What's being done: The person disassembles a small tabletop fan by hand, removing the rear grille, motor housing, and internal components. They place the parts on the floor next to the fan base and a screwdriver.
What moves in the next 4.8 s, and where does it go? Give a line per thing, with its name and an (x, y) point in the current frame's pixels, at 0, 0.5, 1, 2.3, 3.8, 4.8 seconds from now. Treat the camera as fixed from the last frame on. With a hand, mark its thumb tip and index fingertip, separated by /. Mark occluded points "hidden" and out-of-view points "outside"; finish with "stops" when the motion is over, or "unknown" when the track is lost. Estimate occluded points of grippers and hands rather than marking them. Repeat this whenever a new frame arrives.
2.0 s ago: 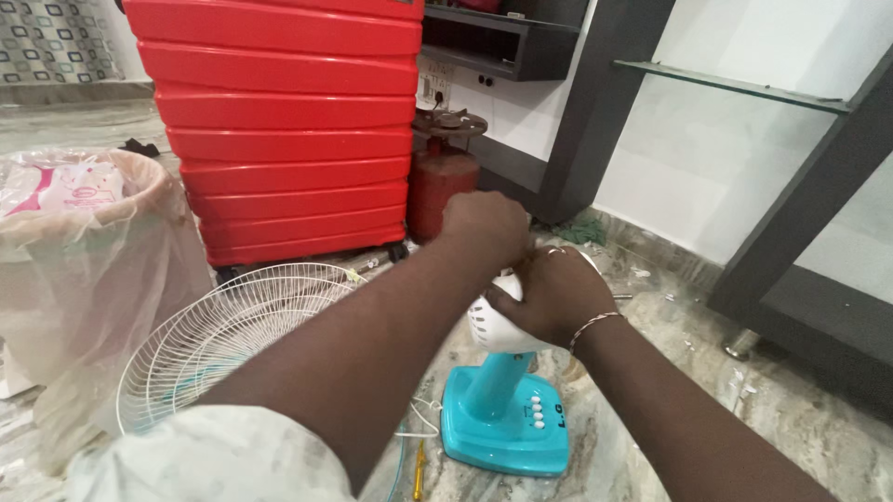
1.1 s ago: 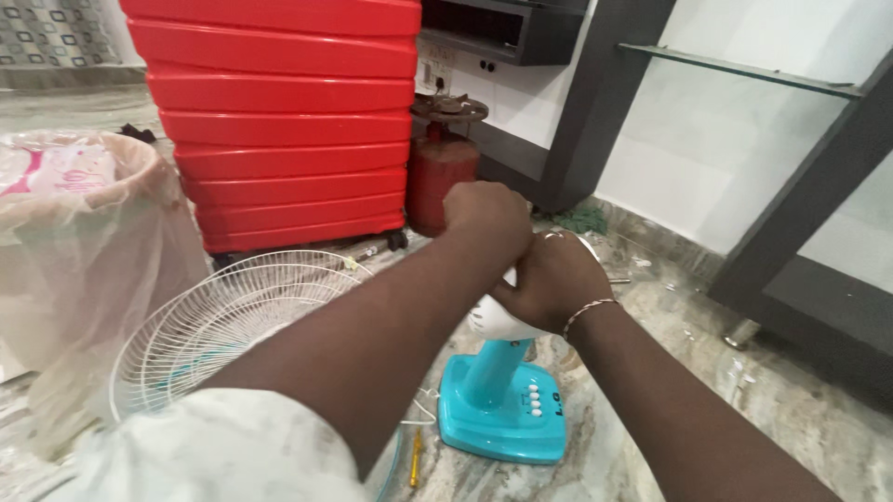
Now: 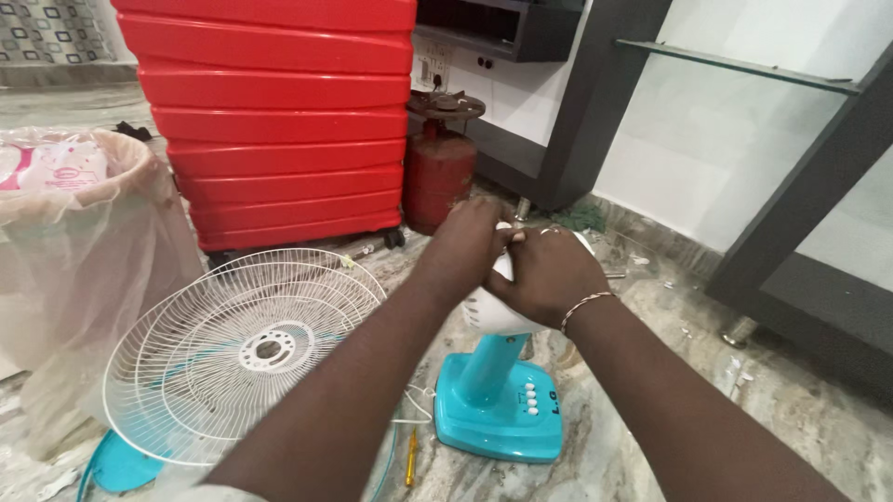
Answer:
teal table fan with white motor housing: (502, 322) (497, 325) (499, 336) (493, 353) (491, 352) (499, 352)
small white oscillation knob: (504, 229) hidden hidden (511, 261) hidden hidden
left hand: (513, 231)/(505, 220) (497, 236)/(488, 231) (519, 245)/(487, 239) (508, 256)/(494, 281) (510, 251)/(497, 244) (505, 240)/(492, 237)
right hand: (483, 273)/(516, 264) (468, 282)/(506, 272) (474, 303)/(494, 272) (481, 329)/(503, 281) (474, 320)/(487, 269) (468, 312)/(494, 280)

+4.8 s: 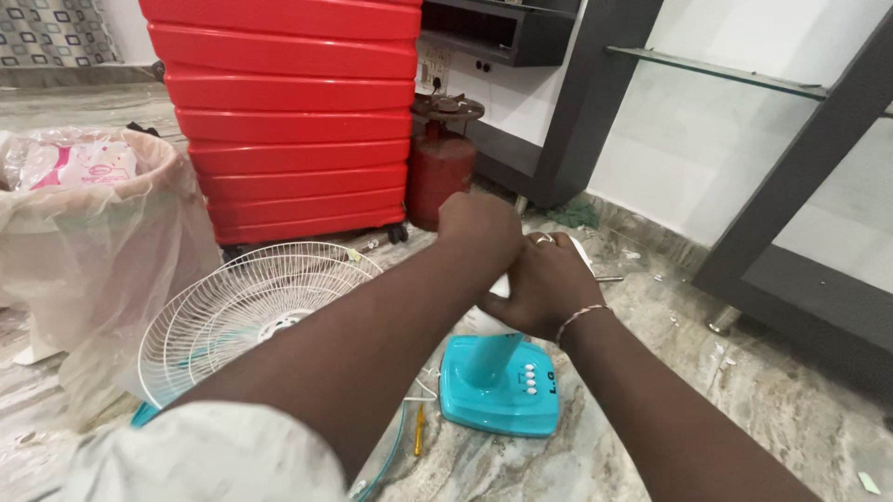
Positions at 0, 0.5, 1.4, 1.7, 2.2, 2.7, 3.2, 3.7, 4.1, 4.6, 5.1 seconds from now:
left hand: (507, 234)/(496, 232) (489, 258)/(514, 235) (501, 233)/(494, 230) (503, 233)/(492, 225) (512, 274)/(502, 243) (518, 285)/(497, 251) stops
right hand: (475, 297)/(497, 270) (471, 293)/(501, 257) (464, 279)/(511, 244) (476, 280)/(502, 251) (490, 297)/(527, 212) (492, 234)/(520, 232) (500, 255)/(514, 243) (503, 243)/(497, 248) (498, 257)/(506, 242) (488, 240)/(529, 245) (490, 241)/(515, 242)

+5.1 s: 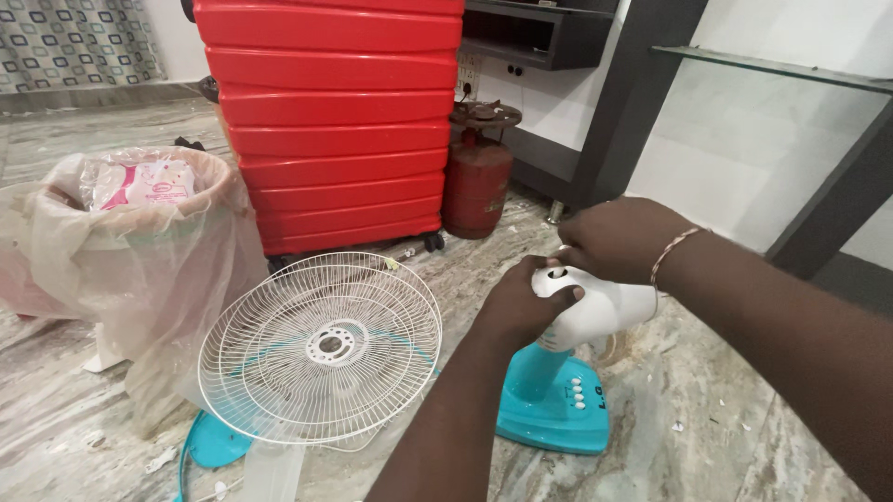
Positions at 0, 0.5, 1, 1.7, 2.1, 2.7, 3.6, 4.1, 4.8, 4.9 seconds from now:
teal table fan with white motor housing: (561, 337) (562, 338) (561, 337) (564, 338) (566, 338) (565, 336) (564, 331) (569, 324) (568, 316) (565, 314)
small white oscillation knob: (561, 259) (557, 261) (557, 261) (562, 254) (560, 257) (557, 261) (561, 254) (563, 244) (557, 232) (557, 230)
left hand: (583, 296)/(552, 268) (581, 297)/(550, 270) (582, 293)/(548, 266) (583, 294)/(549, 267) (584, 293)/(549, 264) (586, 287)/(546, 255) (586, 290)/(553, 254) (573, 277)/(556, 253) (551, 235)/(563, 217) (549, 238)/(553, 225)
right hand: (554, 253)/(578, 253) (554, 252)/(582, 252) (552, 251)/(586, 241) (569, 263)/(534, 266) (583, 258)/(571, 268) (548, 247)/(572, 236) (555, 244)/(579, 234) (580, 241)/(555, 242) (558, 253)/(566, 239) (561, 255)/(562, 244)

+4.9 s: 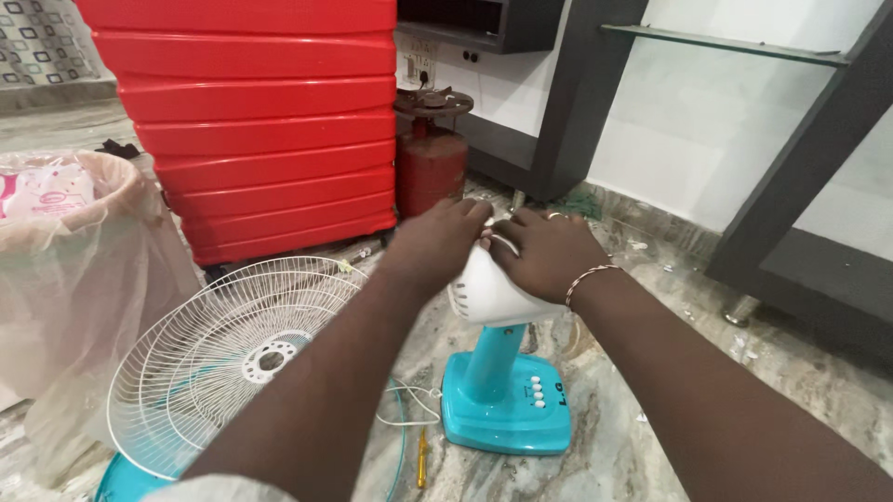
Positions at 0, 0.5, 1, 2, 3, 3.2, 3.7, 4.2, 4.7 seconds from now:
small white oscillation knob: (488, 223) (491, 225) (494, 228) (491, 217) hidden hidden (489, 211) (492, 208) (494, 205)
left hand: (480, 232)/(485, 218) (502, 223)/(475, 221) (494, 227)/(507, 224) (501, 216)/(498, 207) (492, 220)/(486, 209) (512, 204)/(494, 207) (497, 211)/(494, 201) (505, 208)/(487, 208) (507, 202)/(483, 210)
right hand: (495, 249)/(500, 237) (497, 252)/(502, 239) (481, 275)/(509, 226) (471, 275)/(509, 226) (473, 271)/(504, 224) (464, 269)/(501, 220) (463, 265)/(506, 219) (476, 269)/(511, 218) (475, 266)/(508, 218)

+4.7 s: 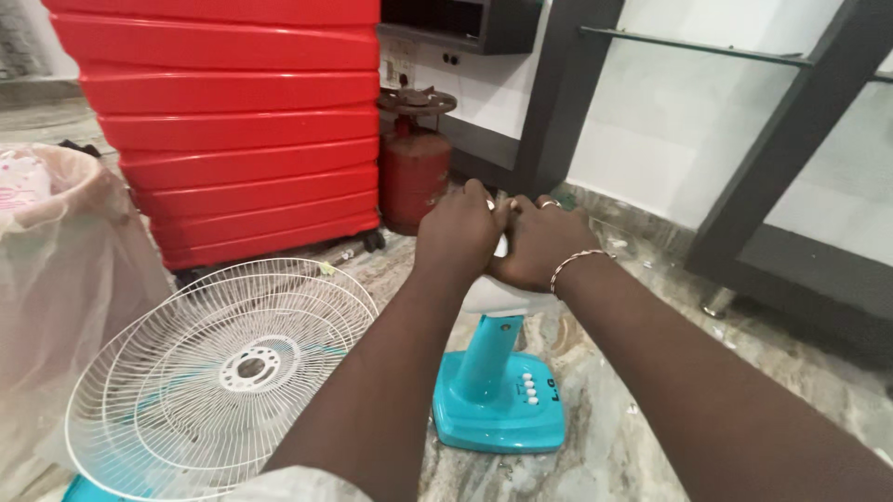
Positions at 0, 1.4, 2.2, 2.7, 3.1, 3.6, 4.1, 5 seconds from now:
left hand: (503, 200)/(478, 209) (492, 221)/(473, 207) (474, 193)/(461, 192) (491, 199)/(475, 208) (486, 199)/(480, 198) (475, 206)/(461, 204) (460, 211)/(460, 199) (469, 202)/(463, 195)
right hand: (475, 267)/(503, 217) (469, 277)/(496, 218) (480, 234)/(497, 235) (490, 215)/(489, 208) (491, 208)/(491, 207) (486, 218)/(493, 215) (478, 224)/(493, 216) (471, 228)/(489, 212)

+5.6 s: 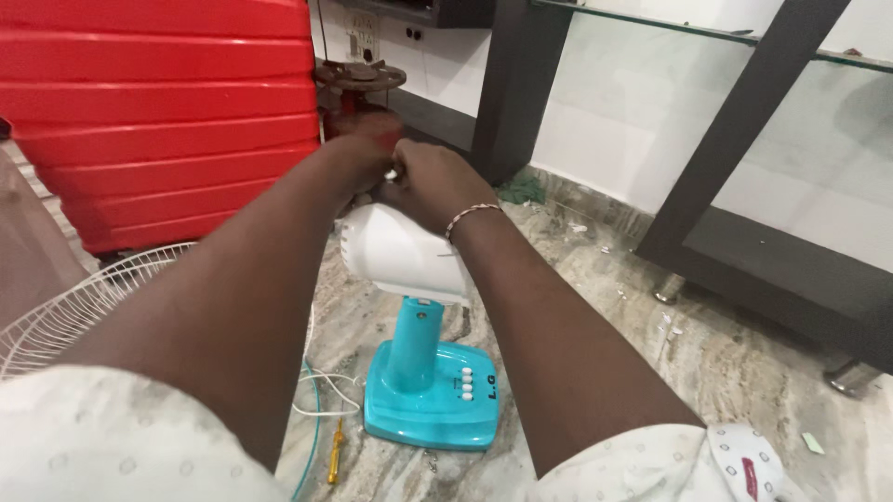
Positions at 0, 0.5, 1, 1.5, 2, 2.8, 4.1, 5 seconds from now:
left hand: (393, 165)/(385, 187) (373, 146)/(379, 190) (370, 163)/(378, 196) (367, 170)/(379, 198) (370, 167)/(379, 190) (375, 172)/(377, 197) (379, 188)/(382, 204) (376, 182)/(382, 203)
right hand: (376, 190)/(402, 175) (395, 170)/(399, 176) (394, 177)/(393, 183) (401, 180)/(369, 174) (371, 178)/(394, 173) (370, 185)/(398, 168) (398, 184)/(374, 186) (403, 178)/(382, 177)

